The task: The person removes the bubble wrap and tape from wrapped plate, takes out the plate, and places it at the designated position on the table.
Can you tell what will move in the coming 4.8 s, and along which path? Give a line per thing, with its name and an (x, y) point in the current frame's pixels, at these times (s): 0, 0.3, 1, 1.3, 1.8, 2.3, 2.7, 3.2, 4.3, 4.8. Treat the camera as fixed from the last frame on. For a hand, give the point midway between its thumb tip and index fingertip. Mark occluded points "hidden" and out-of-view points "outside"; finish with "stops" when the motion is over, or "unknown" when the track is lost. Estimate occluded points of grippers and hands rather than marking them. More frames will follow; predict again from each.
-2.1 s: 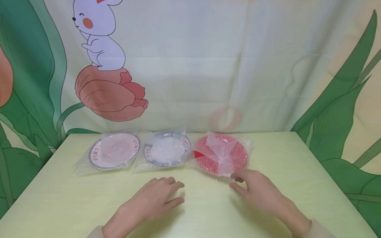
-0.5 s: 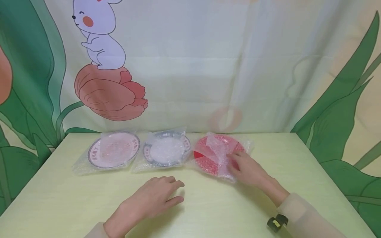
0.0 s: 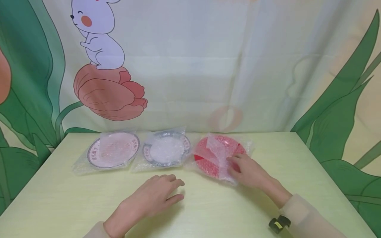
red plate: (221, 157) (221, 160) (220, 167) (220, 171) (217, 178) (212, 185) (207, 190) (204, 191) (202, 194) (200, 195)
clear bubble wrap sheet: (220, 157) (220, 160) (220, 167) (219, 171) (216, 179) (211, 186) (206, 191) (204, 192) stops
left hand: (179, 183) (180, 182) (183, 178) (183, 178) (184, 177) (186, 177) (189, 179) (188, 184) (191, 188) (203, 192)
right hand: (220, 159) (221, 163) (222, 169) (222, 172) (220, 178) (217, 184) (213, 187) (208, 186) (215, 185) (215, 186)

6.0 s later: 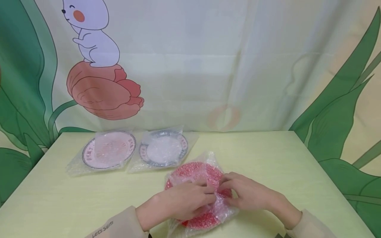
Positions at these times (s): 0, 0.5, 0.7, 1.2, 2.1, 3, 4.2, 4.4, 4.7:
left hand: (205, 197) (203, 197) (201, 199) (202, 199) (198, 200) (195, 201) (196, 193) stops

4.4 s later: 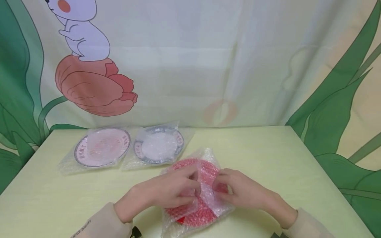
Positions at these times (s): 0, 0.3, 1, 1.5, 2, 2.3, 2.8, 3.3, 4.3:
right hand: (208, 185) (207, 188) (206, 188) (206, 188) (201, 182) (200, 187) (201, 193) (199, 191) (197, 190)

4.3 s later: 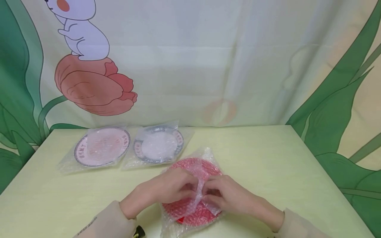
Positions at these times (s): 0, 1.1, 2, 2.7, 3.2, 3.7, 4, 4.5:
left hand: (190, 186) (186, 179) (184, 176) (186, 172) (179, 168) (172, 162) (168, 159) (166, 163)

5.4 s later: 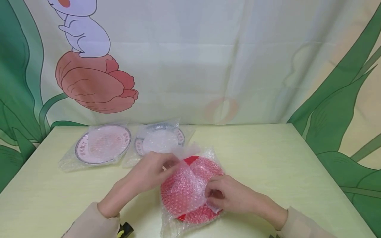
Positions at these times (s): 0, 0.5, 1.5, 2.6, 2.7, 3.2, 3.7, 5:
left hand: (177, 162) (179, 164) (177, 165) (181, 167) (182, 168) (182, 171) (181, 175) (174, 181)

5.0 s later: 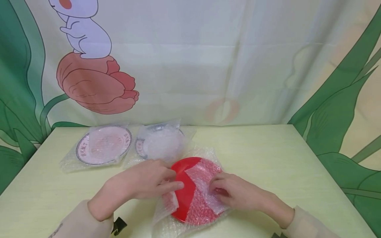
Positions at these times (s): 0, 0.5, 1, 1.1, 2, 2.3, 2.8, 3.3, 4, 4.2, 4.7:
left hand: (174, 182) (166, 183) (158, 186) (156, 187) (147, 188) (147, 187) (147, 186) (149, 187) (156, 182) stops
right hand: (206, 188) (206, 188) (206, 188) (206, 188) (203, 191) (202, 194) (204, 198) (205, 196) (205, 193) (205, 191) (203, 184)

